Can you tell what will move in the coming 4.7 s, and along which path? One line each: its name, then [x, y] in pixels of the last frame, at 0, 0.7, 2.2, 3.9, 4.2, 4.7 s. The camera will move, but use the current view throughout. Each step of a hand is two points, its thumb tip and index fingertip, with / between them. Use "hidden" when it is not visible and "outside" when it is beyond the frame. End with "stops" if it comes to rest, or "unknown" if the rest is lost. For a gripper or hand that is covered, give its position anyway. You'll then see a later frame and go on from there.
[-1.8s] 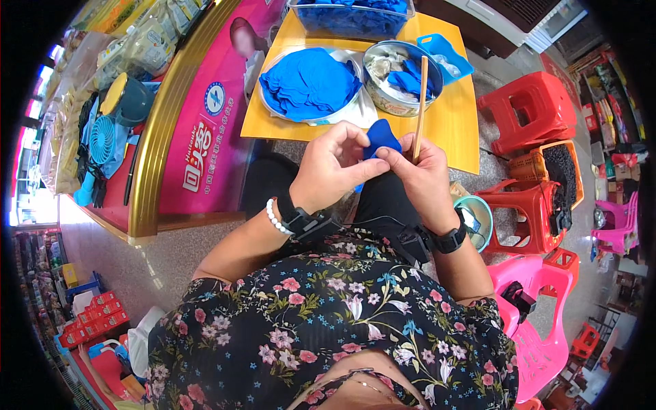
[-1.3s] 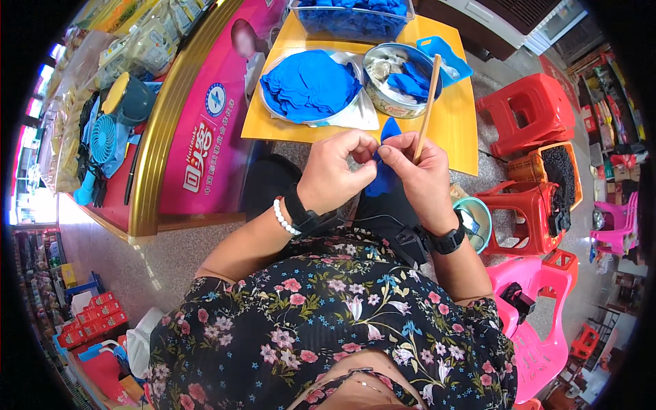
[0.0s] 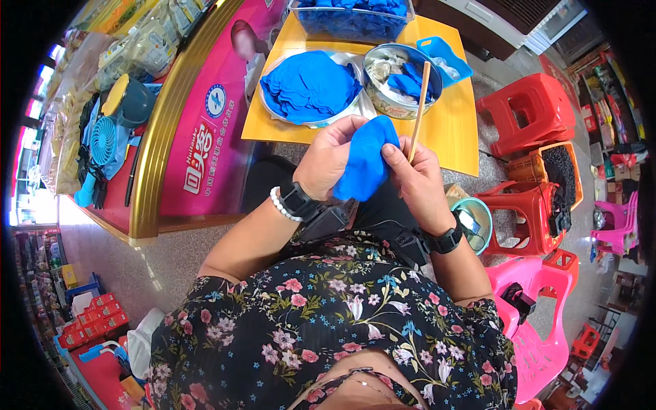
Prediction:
small blue fabric piece: [366, 158] [369, 143] [366, 164] [383, 129] [381, 128] [370, 121]
wooden chopstick: [419, 115] [407, 117] [400, 112] [399, 121] [425, 109] [388, 118]
left hand: [373, 136]/[372, 133] [374, 128]/[372, 127] [371, 158]/[377, 158] [367, 133]/[367, 121] [372, 140]/[371, 127] [364, 143]/[367, 125]
right hand: [386, 149]/[385, 160] [373, 156]/[382, 150] [377, 154]/[380, 152] [369, 159]/[381, 161] [385, 141]/[392, 140] [380, 144]/[385, 148]

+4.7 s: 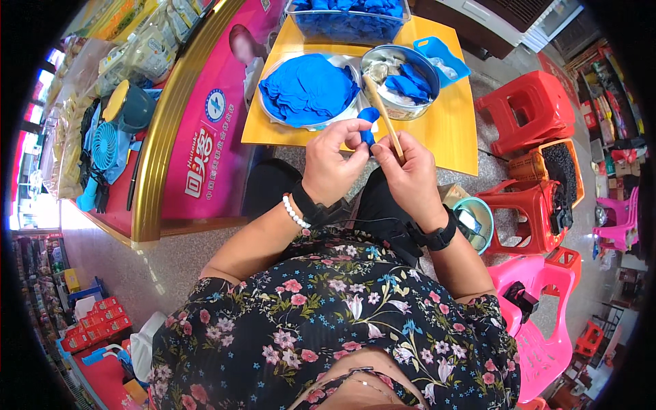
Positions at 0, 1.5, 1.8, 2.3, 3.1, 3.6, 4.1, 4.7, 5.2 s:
small blue fabric piece: [368, 123] [357, 140] [355, 136] [385, 151] [378, 149] [377, 152] [371, 148] [371, 142] [369, 138]
wooden chopstick: [385, 119] [389, 112] [403, 118] [410, 106] [416, 109] [393, 121] [396, 112] [395, 113] [419, 119]
left hand: [363, 145]/[364, 127] [352, 133]/[356, 118] [355, 130]/[360, 121] [375, 147]/[382, 149] [374, 154]/[380, 155] [367, 153]/[376, 144] [357, 140]/[365, 120] [362, 140]/[373, 137] [357, 134]/[368, 134]
right hand: [378, 146]/[383, 149] [364, 155]/[367, 157] [369, 155]/[375, 153] [391, 139]/[391, 142] [387, 146]/[386, 146] [388, 149]/[390, 150] [384, 147]/[382, 149] [383, 148]/[384, 153] [382, 149]/[390, 146]

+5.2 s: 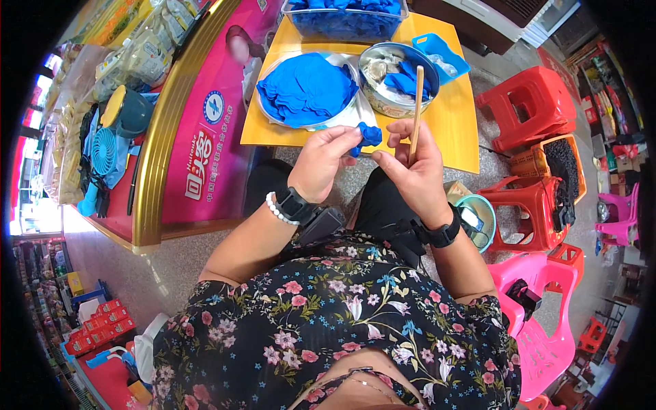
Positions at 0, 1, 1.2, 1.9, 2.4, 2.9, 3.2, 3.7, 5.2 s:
small blue fabric piece: [367, 137] [375, 132] [375, 136] [376, 135] [374, 136] [375, 148] [374, 131] [376, 140] [380, 137]
wooden chopstick: [417, 117] [429, 120] [422, 121] [419, 106] [420, 108] [408, 109] [420, 110] [431, 120] [428, 121]
left hand: [354, 134]/[366, 133] [340, 121]/[353, 114] [341, 123]/[356, 118] [371, 148]/[380, 147] [358, 139]/[371, 130] [376, 156]/[380, 146] [350, 128]/[354, 123] [355, 133]/[356, 133] [362, 143]/[361, 113]
right hand: [380, 149]/[389, 145] [407, 133]/[406, 133] [404, 137]/[403, 131] [389, 144]/[392, 145] [388, 145]/[391, 149] [388, 143]/[391, 149] [396, 140]/[399, 145] [394, 141]/[397, 137] [391, 144]/[394, 137]

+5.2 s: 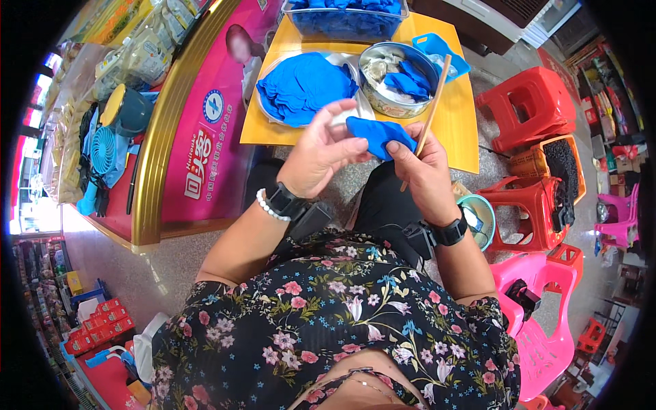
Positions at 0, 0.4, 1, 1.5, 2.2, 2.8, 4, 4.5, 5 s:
small blue fabric piece: [380, 137] [339, 117] [317, 107] [344, 117] [350, 116] [353, 119] [351, 121] [342, 136] [349, 143]
wooden chopstick: [428, 122] [385, 109] [365, 140] [372, 141] [376, 136] [379, 132] [375, 143] [367, 141] [371, 149]
left hand: [363, 143]/[362, 113] [320, 111]/[332, 98] [299, 97]/[317, 86] [324, 113]/[342, 104] [346, 116]/[353, 114] [359, 124]/[358, 123] [346, 124]/[340, 145] [349, 123]/[352, 120] [361, 126]/[370, 124]
right hand: [391, 145]/[395, 138] [401, 146]/[388, 148] [396, 168]/[388, 160] [387, 160]/[378, 158] [392, 156]/[381, 160] [395, 156]/[383, 159] [390, 161]/[378, 167] [386, 164]/[377, 167] [382, 168]/[372, 171]

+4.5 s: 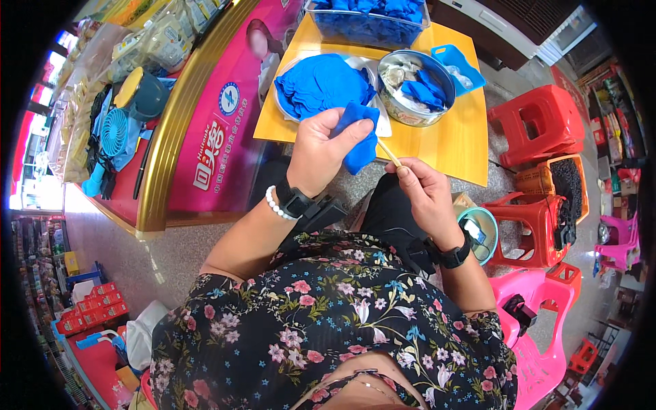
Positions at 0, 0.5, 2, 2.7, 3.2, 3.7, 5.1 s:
small blue fabric piece: [360, 138] [366, 146] [373, 134] [379, 136] [367, 134] [368, 162] [356, 163]
wooden chopstick: [382, 146] [386, 154] [398, 152] [394, 149] [390, 147] [392, 167] [386, 158]
left hand: [369, 126]/[371, 124] [380, 131]/[388, 129] [363, 115]/[365, 113] [374, 127]/[366, 131] [361, 114]/[363, 106] [381, 145]/[384, 141] [364, 146]/[359, 152]

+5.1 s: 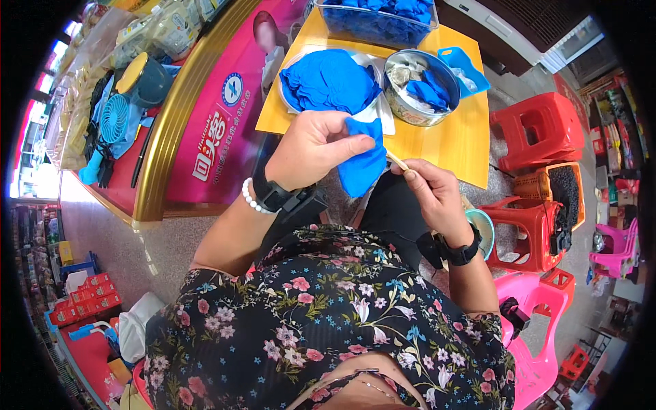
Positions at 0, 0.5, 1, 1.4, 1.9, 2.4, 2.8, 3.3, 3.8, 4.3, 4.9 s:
small blue fabric piece: [362, 159] [367, 159] [376, 143] [364, 139] [372, 141] [358, 132] [377, 148] [375, 135] [377, 143] [375, 141] [382, 145]
wooden chopstick: [391, 156] [393, 162] [401, 163] [391, 151] [393, 162] [390, 148] [399, 147] [403, 148] [399, 152] [400, 150] [401, 159]
left hand: [371, 142]/[366, 148] [376, 138]/[379, 131] [365, 125]/[369, 120] [359, 118]/[359, 108] [365, 126]/[357, 122] [354, 115]/[362, 109] [382, 175]/[392, 168] [364, 133]/[361, 114] [372, 142]/[355, 151] [365, 120]/[367, 111] [372, 131]/[372, 130]
right hand: [406, 173]/[396, 171] [398, 171]/[389, 165] [402, 170]/[388, 167] [402, 171]/[388, 172] [401, 174]/[385, 179] [414, 174]/[400, 178] [413, 167]/[403, 171] [417, 169]/[408, 165] [409, 172]/[399, 171] [411, 170]/[401, 168] [407, 170]/[396, 166]

